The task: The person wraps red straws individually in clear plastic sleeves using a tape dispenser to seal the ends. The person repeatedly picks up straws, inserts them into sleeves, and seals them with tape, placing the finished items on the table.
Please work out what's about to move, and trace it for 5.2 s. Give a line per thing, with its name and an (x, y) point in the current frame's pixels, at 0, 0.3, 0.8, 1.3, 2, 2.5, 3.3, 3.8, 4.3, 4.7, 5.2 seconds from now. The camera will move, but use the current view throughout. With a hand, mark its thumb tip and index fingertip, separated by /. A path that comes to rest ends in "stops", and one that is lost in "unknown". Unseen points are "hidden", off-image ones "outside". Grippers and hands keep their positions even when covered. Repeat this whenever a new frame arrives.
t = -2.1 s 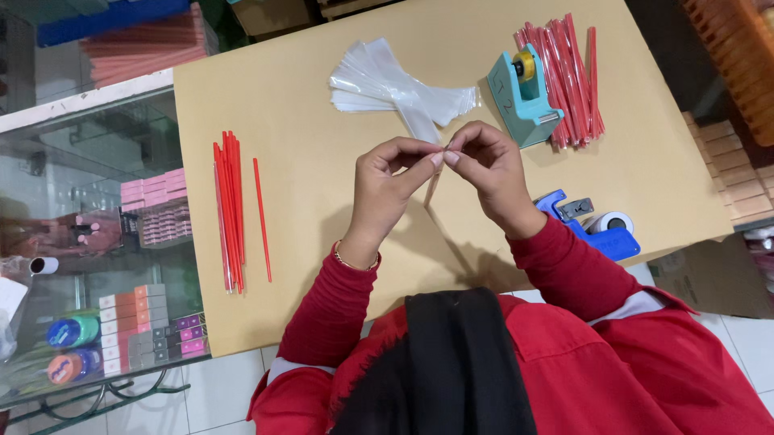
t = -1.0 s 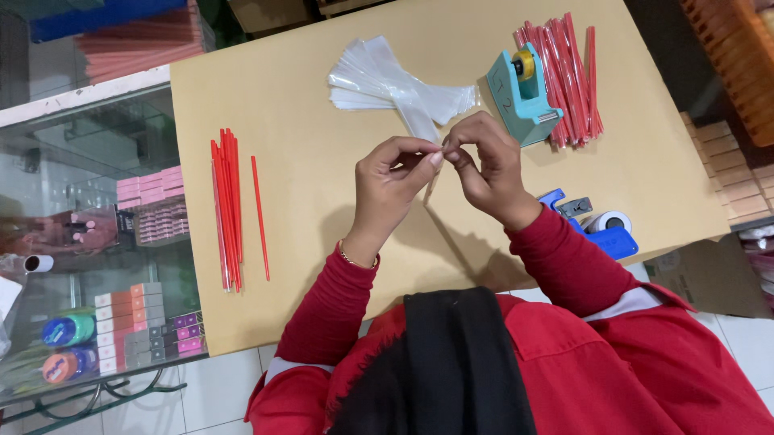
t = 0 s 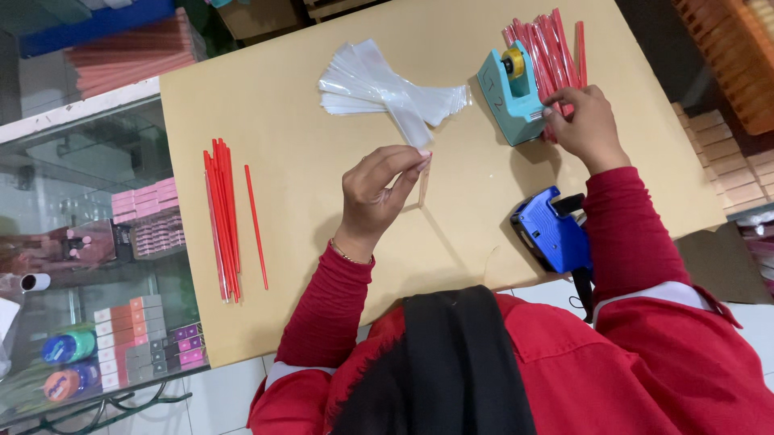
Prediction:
left hand: (423, 161)/(426, 161) (424, 156)/(427, 157) (430, 158)/(431, 158) (432, 158)/(433, 160) (431, 164)/(435, 165) (432, 164)/(429, 168) (424, 166)/(433, 149) (410, 160)/(415, 162) (408, 156)/(413, 154) (401, 153)/(405, 149) (408, 158)/(406, 147)
right hand: (550, 113)/(549, 102) (536, 108)/(538, 107) (544, 123)/(541, 132) (473, 151)/(469, 145) (448, 150)/(441, 128) (448, 156)/(444, 133) (432, 161)/(444, 141) (414, 174)/(416, 149) (418, 163)/(422, 151) (420, 172)/(418, 163) (413, 150)/(415, 139)

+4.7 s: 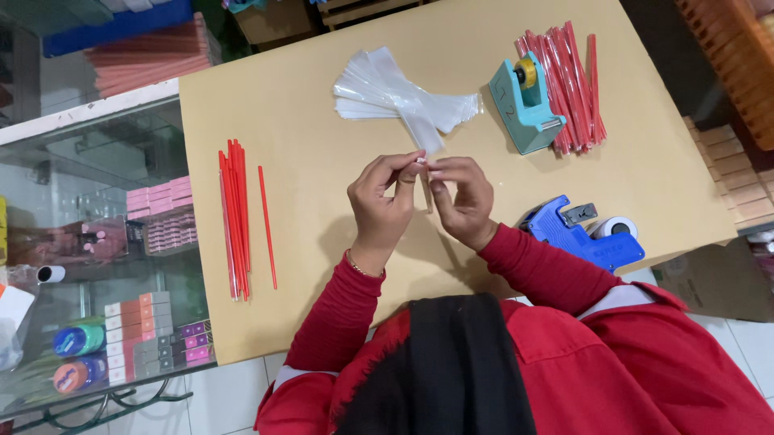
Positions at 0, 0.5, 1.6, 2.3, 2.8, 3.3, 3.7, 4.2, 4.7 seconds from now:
red straws wrapped in clear plastic: (426, 187) (427, 180) (455, 181) (573, 90) hidden hidden hidden hidden hidden
red straw: (267, 227) (267, 227) (267, 227) (267, 227) (270, 222) (346, 192) (353, 188) stops
red straw: hidden hidden hidden hidden hidden hidden hidden (295, 201) (324, 204)
left hand: (417, 159)/(421, 155) (424, 164)/(422, 154) (388, 210)/(402, 206) (310, 226)/(294, 208) (283, 236)/(275, 224) (364, 195)/(357, 187) (261, 218)/(242, 211) (296, 211)/(291, 208) (313, 211)/(319, 207)
right hand: (433, 179)/(433, 170) (428, 156)/(430, 146) (513, 151)/(515, 142) (578, 120)/(587, 111) (431, 175)/(427, 159) (419, 191)/(414, 185) (419, 191)/(413, 186) (418, 191)/(414, 187) (401, 214)/(384, 201)

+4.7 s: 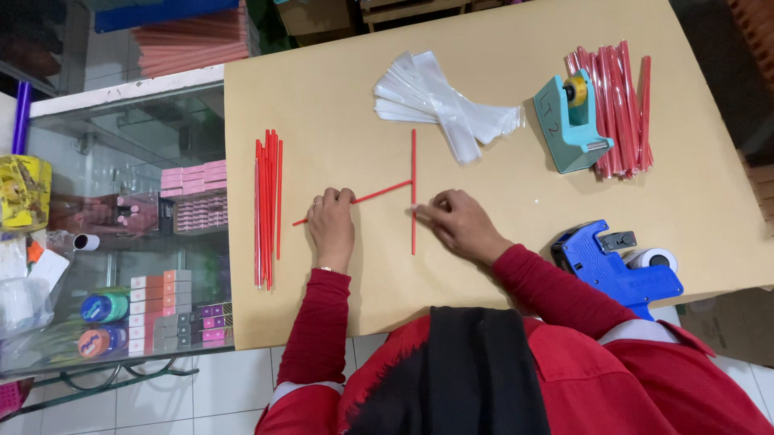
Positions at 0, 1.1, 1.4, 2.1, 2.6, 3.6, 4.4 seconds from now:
red straw: (414, 192) (420, 198) (418, 193) (419, 195) (428, 188) stops
red straw: (354, 202) (417, 198) (415, 194) (417, 195) (426, 188) stops
clear plastic sleeve: hidden hidden (460, 139) (437, 195) (337, 184) (389, 185) (415, 185)
left hand: (343, 208)/(349, 204) (416, 204)/(426, 190) (435, 220)/(432, 201) (419, 207)/(428, 198) (334, 190)/(342, 186) (389, 183)/(392, 168) (432, 183)/(428, 181)
right hand: (432, 221)/(417, 206) (450, 189)/(450, 176) (465, 156)/(482, 154) (454, 178)/(441, 212) (433, 197)/(435, 189) (432, 185)/(432, 182) (429, 194)/(425, 190)

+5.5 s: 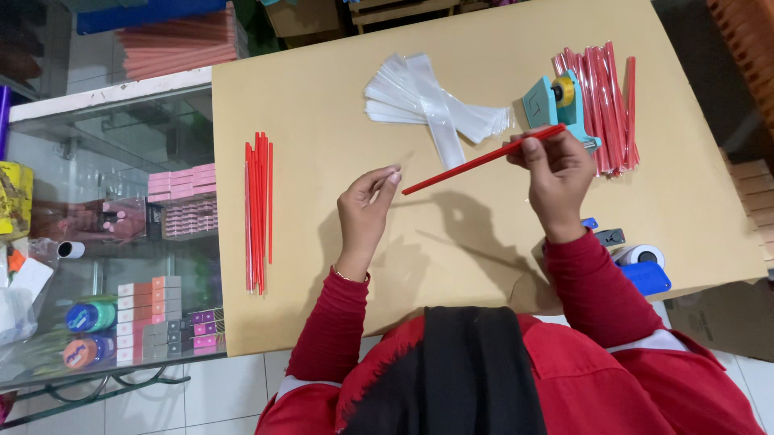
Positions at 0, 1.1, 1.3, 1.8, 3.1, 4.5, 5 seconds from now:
red straw: (484, 160) (508, 143) (470, 159) (444, 181) (445, 195) (443, 213) (430, 211)
red straw: (484, 161) (508, 144) (470, 160) (444, 183) (445, 196) (443, 215) (430, 212)
clear plastic sleeve: (397, 173) (412, 195) (425, 190) (432, 189) (444, 193) (441, 208) (428, 208)
left hand: (396, 178)/(394, 164) (415, 194)/(415, 190) (427, 186)/(425, 180) (434, 186)/(434, 182) (400, 225)/(398, 221) (397, 224)/(398, 220) (406, 212)/(406, 213)
right hand: (529, 137)/(527, 135) (557, 112)/(554, 105) (495, 135)/(538, 93) (457, 172)/(462, 147) (497, 153)/(494, 144) (476, 199)/(476, 168) (453, 207)/(456, 201)

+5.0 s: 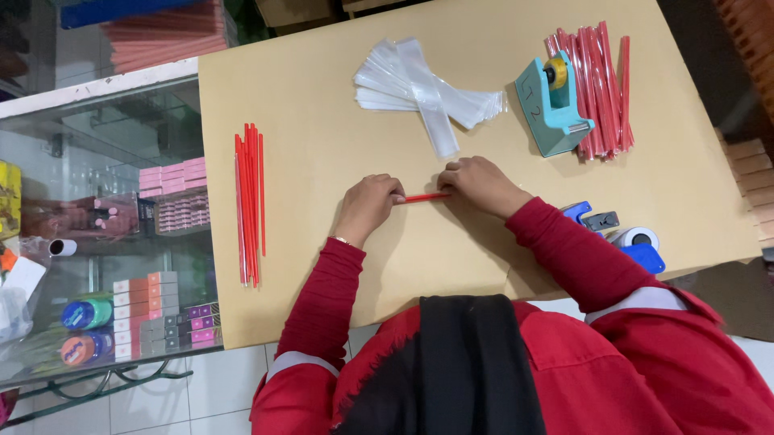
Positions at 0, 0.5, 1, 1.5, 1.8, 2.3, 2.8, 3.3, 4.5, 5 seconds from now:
left hand: (398, 199)/(398, 200) (392, 198)/(390, 196) (359, 200)/(367, 197) (390, 203)/(389, 196) (389, 200)/(388, 197) (391, 202)/(387, 199) (393, 200)/(388, 199) (399, 204)/(396, 201) (387, 196)/(392, 200) (383, 198)/(390, 199)

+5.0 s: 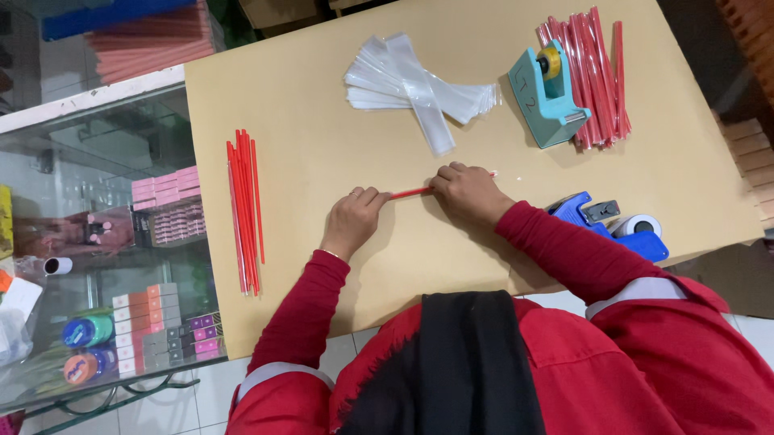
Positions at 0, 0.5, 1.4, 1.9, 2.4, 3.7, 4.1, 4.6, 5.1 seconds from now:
red straw: (410, 192) (427, 194) (435, 174) (439, 174) (442, 176) (437, 157) (439, 156) (438, 156) (435, 161)
red straw: (410, 193) (427, 195) (436, 174) (441, 174) (443, 176) (438, 157) (440, 156) (439, 156) (436, 161)
clear plastic sleeve: (410, 192) (427, 194) (435, 174) (439, 174) (442, 176) (437, 157) (439, 156) (438, 156) (435, 161)
left hand: (379, 199)/(386, 200) (409, 196)/(416, 199) (428, 199)/(426, 189) (435, 198)/(434, 191) (438, 198)/(436, 193) (438, 187)/(435, 177) (439, 187)/(437, 178) (438, 188)/(435, 181) (439, 198)/(433, 175)
right hand: (434, 188)/(438, 188) (444, 191)/(430, 187) (440, 162)/(445, 160) (576, 101)/(581, 106) (588, 106)/(578, 110) (444, 172)/(444, 170) (444, 171)/(443, 173) (437, 171)/(444, 185) (428, 191)/(431, 168)

